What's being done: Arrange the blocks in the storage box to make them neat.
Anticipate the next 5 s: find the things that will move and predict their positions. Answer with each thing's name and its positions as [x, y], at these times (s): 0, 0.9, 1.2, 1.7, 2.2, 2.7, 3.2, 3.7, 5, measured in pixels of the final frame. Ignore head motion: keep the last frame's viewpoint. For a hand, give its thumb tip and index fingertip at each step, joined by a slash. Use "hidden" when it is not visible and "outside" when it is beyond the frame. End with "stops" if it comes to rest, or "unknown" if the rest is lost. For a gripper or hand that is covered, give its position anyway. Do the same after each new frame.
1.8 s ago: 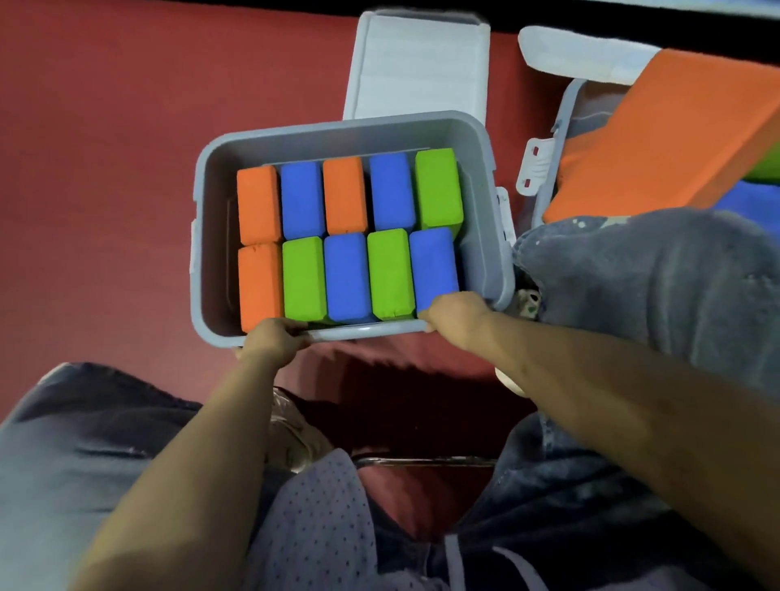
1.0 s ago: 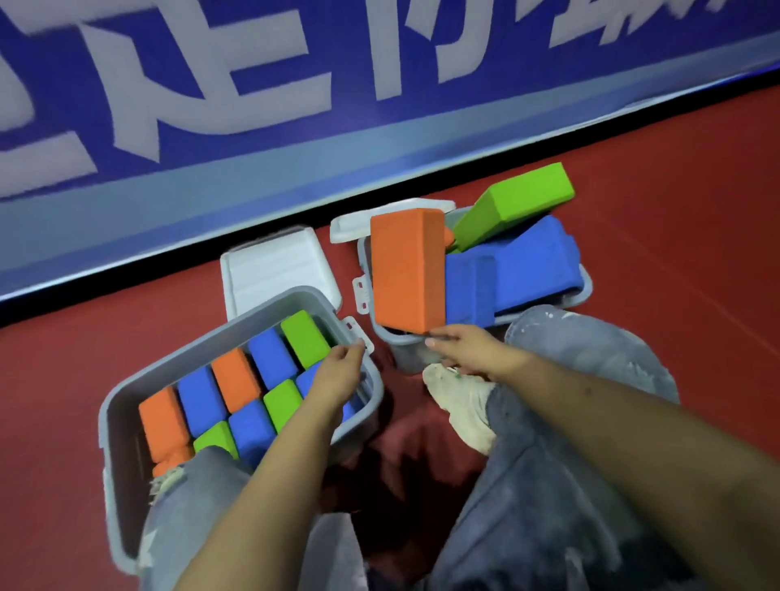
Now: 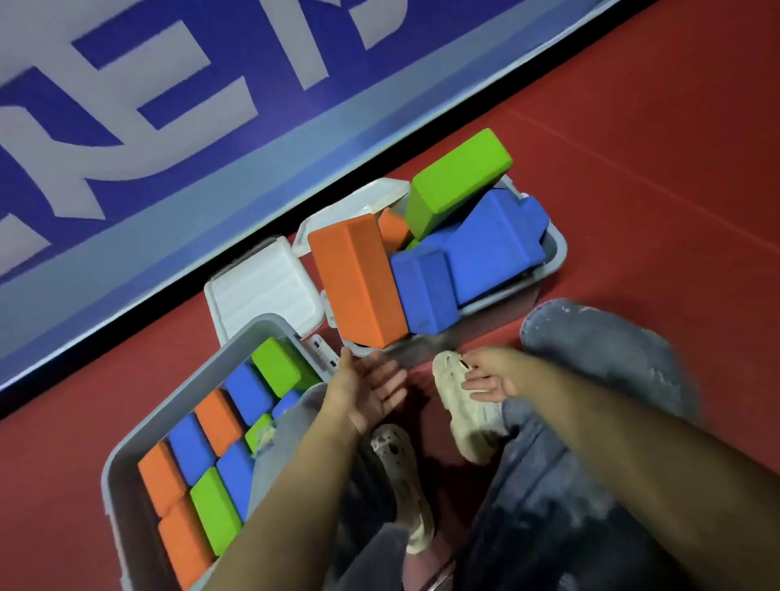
gray plastic storage box: [445, 280] [441, 283] [450, 297] [465, 315] stops
orange foam block: [358, 280] [358, 280] [358, 280] [358, 280] [371, 341] [287, 325] [324, 363] [342, 350] [312, 353]
blue foam block: [424, 290] [424, 290] [424, 290] [424, 290] [448, 358] [413, 335] [421, 333] [398, 336] [384, 358]
left hand: [348, 347]/[386, 355] [360, 368]/[399, 358] [365, 392]/[404, 382] [384, 403]/[418, 396] [362, 378]/[407, 397] [276, 354]/[256, 380] [310, 351]/[257, 356] [356, 328]/[301, 312] [281, 312]/[278, 317]
right hand: [462, 359]/[458, 364] [491, 307]/[485, 304] [502, 341]/[499, 341] [545, 361]/[513, 373] [441, 406]/[474, 377] [417, 371]/[451, 319] [420, 345]/[453, 299] [377, 357]/[418, 296] [359, 366]/[360, 311]

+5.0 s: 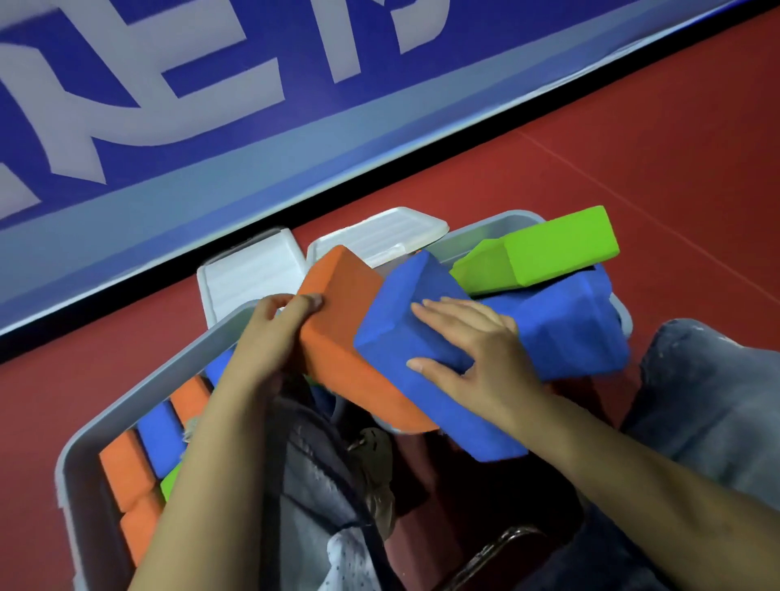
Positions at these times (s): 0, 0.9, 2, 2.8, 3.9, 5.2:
orange foam block: [353, 341] [382, 398] [398, 375] stops
blue foam block: [433, 353] [439, 374] [434, 372] [440, 377] stops
green foam block: [542, 249] [542, 249] [542, 249] [542, 249] [510, 205] [460, 226]
orange foam block: [425, 272] [425, 272] [420, 287] [424, 285] [371, 297] [382, 316]
left hand: [321, 294]/[311, 301] [314, 314]/[310, 339] [441, 258]/[435, 248] [446, 274]/[421, 255] [392, 305]/[338, 278] [381, 319]/[371, 298]
right hand: [411, 358]/[412, 301] [407, 347]/[414, 312] [428, 314]/[430, 280] [481, 276]/[461, 234] [486, 240]/[499, 165] [464, 257]/[460, 189]

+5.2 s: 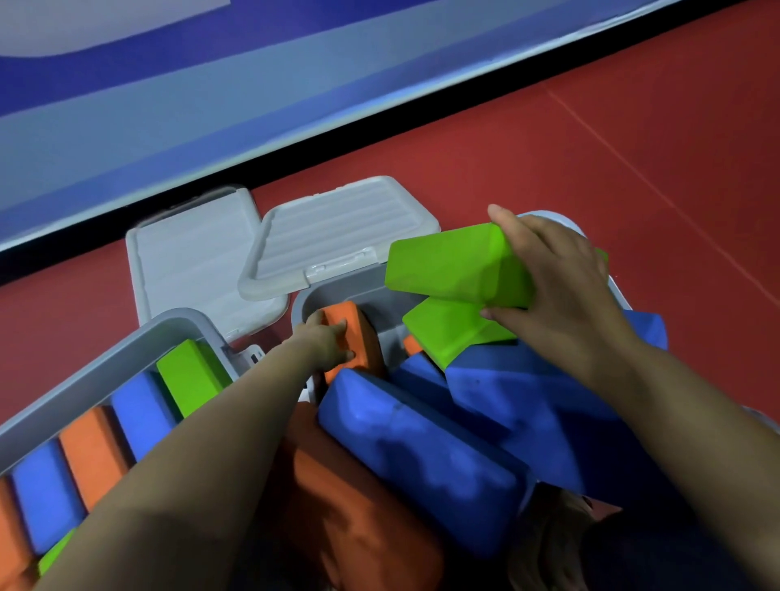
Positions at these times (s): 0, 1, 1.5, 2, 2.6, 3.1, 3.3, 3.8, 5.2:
green foam block: [481, 266] [768, 223] outside outside [673, 228] [632, 254] [614, 272] [593, 320] [610, 276]
orange foam block: [353, 341] [353, 361] stops
green foam block: [453, 327] [507, 305] [521, 303] [452, 323] [404, 311] [386, 295] [406, 296] [427, 303] [409, 308]
left hand: [352, 354]/[341, 318] [502, 319]/[469, 282] [575, 304]/[570, 259] [533, 256]/[487, 230] [418, 291]/[363, 225] [395, 296]/[347, 224] [411, 324]/[385, 233] [404, 362]/[418, 270] [442, 324]/[385, 256]
right hand: [481, 315]/[491, 208] [680, 256]/outside [730, 244]/outside [723, 247]/outside [604, 264]/[678, 131] [576, 278]/[627, 154] [566, 293]/[600, 172] [555, 343]/[522, 239] [559, 303]/[583, 190]

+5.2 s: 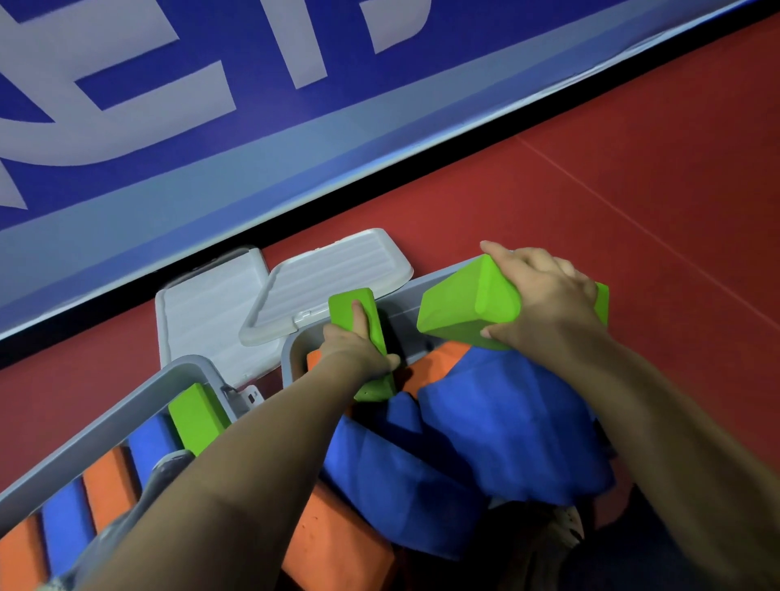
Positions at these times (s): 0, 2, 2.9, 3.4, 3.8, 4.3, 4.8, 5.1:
green foam block: [487, 302] [543, 219] [535, 221] [531, 218] [529, 219] [529, 220] [511, 233] [506, 253]
green foam block: [362, 341] [406, 291] stops
orange foam block: [435, 366] hidden hidden [469, 366] [457, 353] [441, 336] [415, 328] [401, 337]
right hand: [477, 328]/[482, 235] [547, 262]/[592, 203] [540, 266]/[585, 207] [539, 263]/[579, 203] [535, 263]/[574, 201] [536, 262]/[578, 198] [525, 274]/[554, 196] [525, 298]/[546, 201]

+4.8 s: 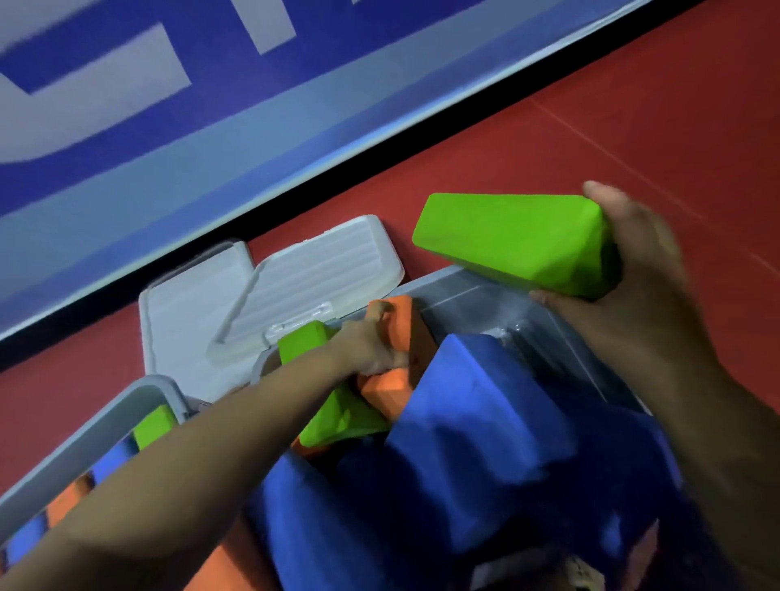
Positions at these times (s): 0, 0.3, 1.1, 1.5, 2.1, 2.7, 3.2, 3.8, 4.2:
green foam block: [516, 241] [505, 278] [522, 318] [525, 324] [545, 325] [546, 305] [564, 329] [659, 387] [652, 402]
green foam block: [323, 384] [323, 384] [339, 381] [357, 375] [362, 373] [377, 367] [372, 382] [386, 410] [386, 410]
orange foam block: [397, 353] [379, 368] [411, 370] stops
blue foam block: [475, 433] [475, 433] [475, 433] [475, 433] [475, 433] [475, 433] [475, 433] [477, 466] [432, 486]
left hand: [411, 356]/[390, 309] [407, 364]/[367, 307] [337, 381]/[329, 342] [377, 379]/[352, 336] [388, 384]/[361, 346] [397, 381]/[377, 344] [400, 331]/[382, 356] [506, 410]/[466, 379] [436, 399]/[347, 386]
right hand: [535, 298]/[578, 187] [534, 342]/[566, 201] [550, 379]/[560, 234] [555, 384]/[572, 237] [554, 372]/[593, 235] [530, 363]/[579, 242] [544, 353]/[606, 232] [634, 394]/[745, 266] [631, 409]/[733, 273]

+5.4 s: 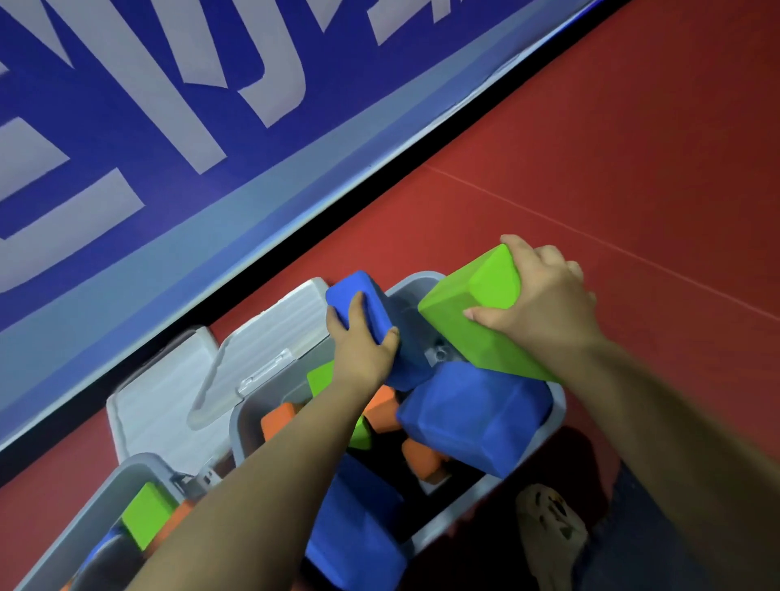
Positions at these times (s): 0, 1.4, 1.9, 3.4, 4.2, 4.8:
green foam block: [484, 312] [523, 271] [534, 268] [516, 278] [492, 289] [488, 286]
blue foam block: [378, 329] [404, 343] stops
blue foam block: [475, 414] [499, 382] [467, 368] [454, 344] [450, 343] [438, 340]
left hand: [394, 325]/[360, 292] [498, 427]/[485, 359] [464, 380]/[426, 324] [462, 338]/[427, 331] [456, 390]/[453, 352] [451, 386]/[424, 334]
right hand: [464, 310]/[503, 235] [499, 287]/[547, 204] [512, 285]/[564, 201] [498, 294]/[540, 209] [474, 300]/[513, 215] [470, 295]/[510, 212]

